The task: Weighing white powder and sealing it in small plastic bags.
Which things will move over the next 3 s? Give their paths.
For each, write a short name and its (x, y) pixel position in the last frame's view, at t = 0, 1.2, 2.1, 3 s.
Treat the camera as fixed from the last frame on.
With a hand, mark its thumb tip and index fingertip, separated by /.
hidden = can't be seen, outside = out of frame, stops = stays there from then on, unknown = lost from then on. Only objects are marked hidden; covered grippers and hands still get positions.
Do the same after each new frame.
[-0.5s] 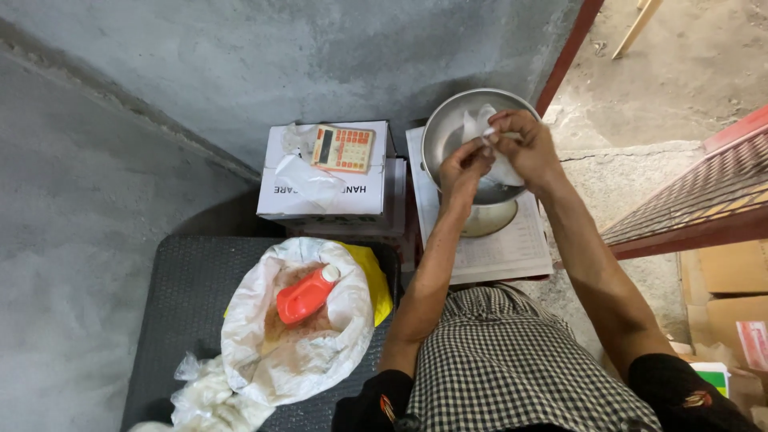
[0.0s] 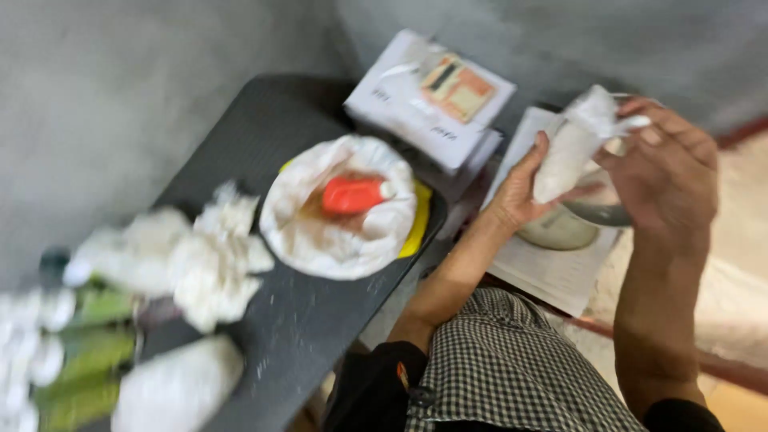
small tied bag of white powder: (572, 146) (218, 285) (198, 287) hidden
large rounded translucent plastic bag with white contents: (178, 386) (178, 386) (178, 386) (147, 395)
left hand: (539, 136)/(573, 128) (199, 303)/(208, 286) (219, 305)/(194, 292) outside/(96, 426)
right hand: (646, 141)/(638, 137) (205, 269)/(200, 263) (212, 293)/(202, 281) (184, 346)/(184, 343)

